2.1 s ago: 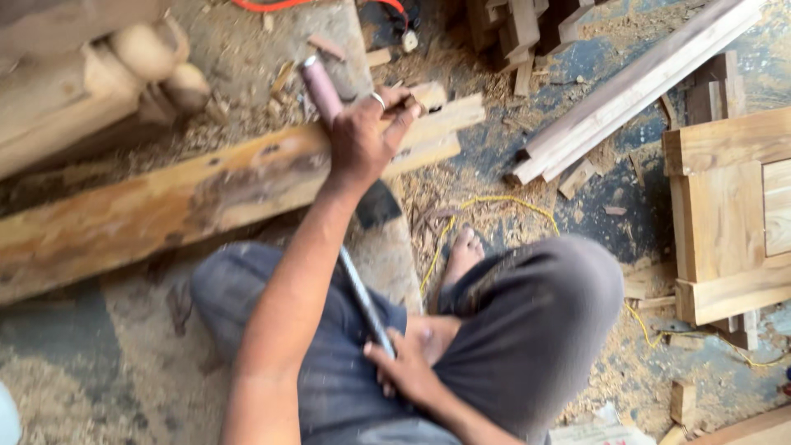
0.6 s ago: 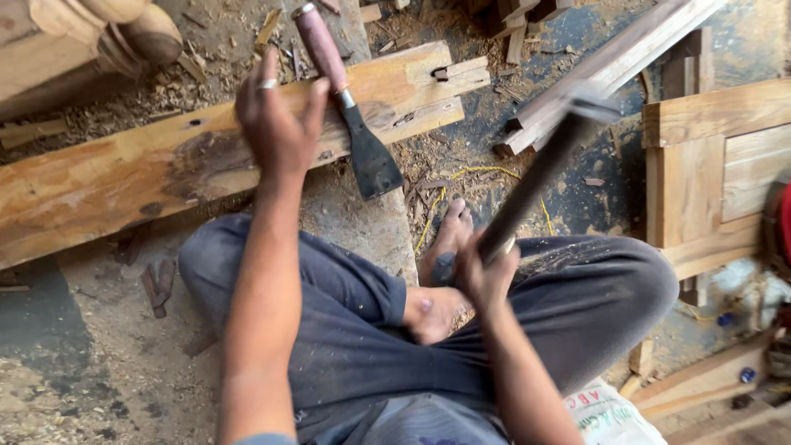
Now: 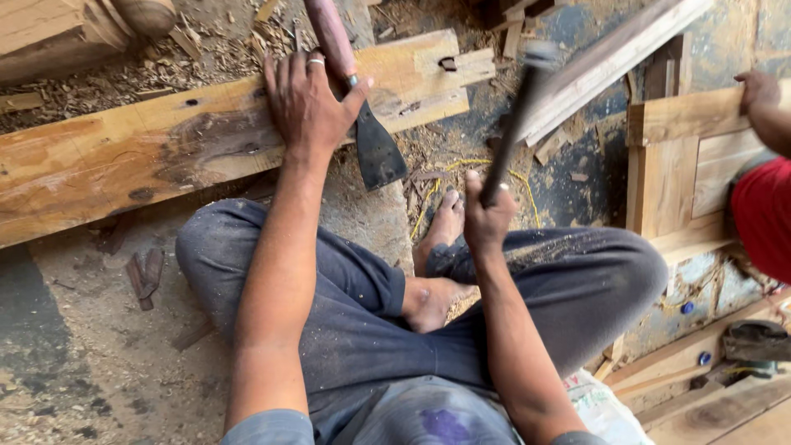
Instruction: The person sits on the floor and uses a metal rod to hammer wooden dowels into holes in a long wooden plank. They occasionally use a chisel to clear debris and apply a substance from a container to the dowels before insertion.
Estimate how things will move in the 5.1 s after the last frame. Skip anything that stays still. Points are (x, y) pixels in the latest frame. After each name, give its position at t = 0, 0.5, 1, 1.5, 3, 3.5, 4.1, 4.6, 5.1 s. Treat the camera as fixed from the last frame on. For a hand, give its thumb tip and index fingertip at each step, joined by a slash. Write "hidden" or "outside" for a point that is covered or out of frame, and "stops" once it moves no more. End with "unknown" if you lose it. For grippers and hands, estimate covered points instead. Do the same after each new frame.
dark metal rod: (512, 130) (461, 113) (463, 115) (459, 115) (550, 123) (433, 244) (394, 271) (375, 275) (378, 274)
left hand: (370, 84)/(324, 71) (367, 82)/(320, 65) (365, 82)/(321, 71) (366, 82)/(321, 68) (362, 81)/(324, 73) (360, 63)/(306, 10) (419, 69)/(412, 75) (426, 78)/(402, 96) (418, 78)/(401, 95)
right hand: (468, 172)/(468, 198) (444, 175)/(445, 193) (445, 177)/(451, 196) (440, 179)/(448, 196) (468, 174)/(468, 198) (415, 277)/(427, 306) (381, 305)/(386, 317) (351, 327)/(378, 352) unknown

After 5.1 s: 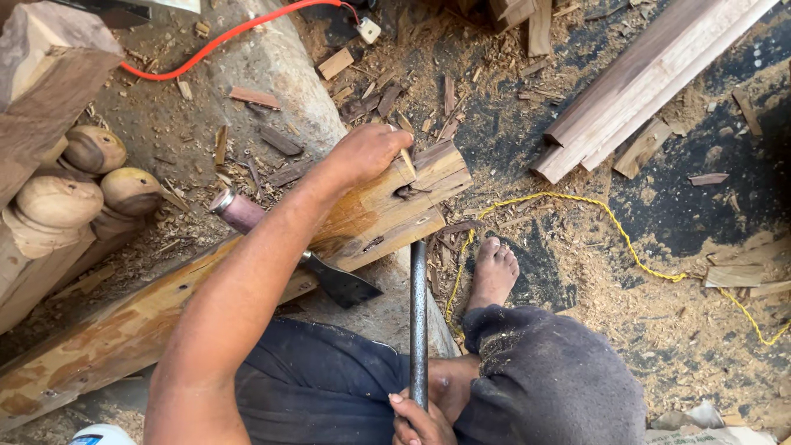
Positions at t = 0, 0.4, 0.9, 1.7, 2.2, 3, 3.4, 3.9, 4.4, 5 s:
dark metal rod: (416, 339) (418, 339) (421, 347) (436, 293) outside outside (785, 365) (775, 336) outside outside
wide chisel with pink handle: (304, 256) (304, 256) (304, 256) (314, 217) (434, 154) (593, 124) (617, 109) (539, 114) (544, 109) (536, 112)
left hand: (408, 137)/(403, 152) (415, 134)/(419, 150) (301, 125)/(304, 140) (323, 206)/(274, 196) (488, 130)/(480, 118) (686, 135)/(691, 99) (743, 144)/(733, 99) (621, 109)/(623, 73) (623, 104)/(623, 65) (608, 109)/(608, 80)

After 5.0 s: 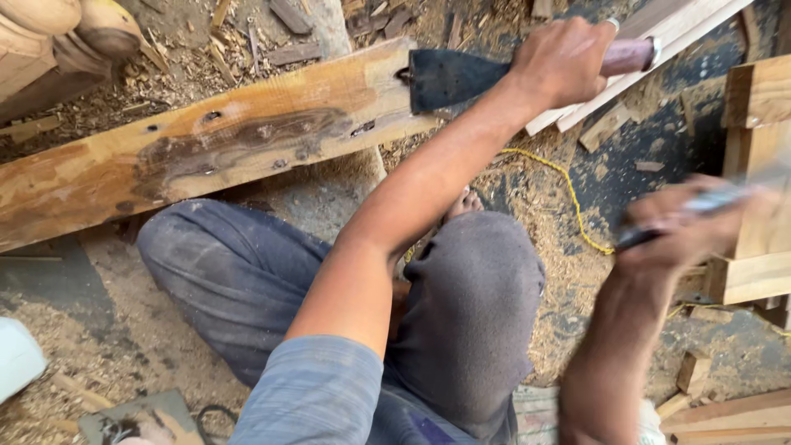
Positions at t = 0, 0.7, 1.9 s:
dark metal rod: (717, 201) (646, 146) (592, 242)
left hand: (591, 72)/(596, 45) (592, 76)/(591, 39) (539, 68)/(541, 15)
right hand: (764, 205)/(702, 204) (648, 198)/(610, 227) (589, 271)/(560, 281)

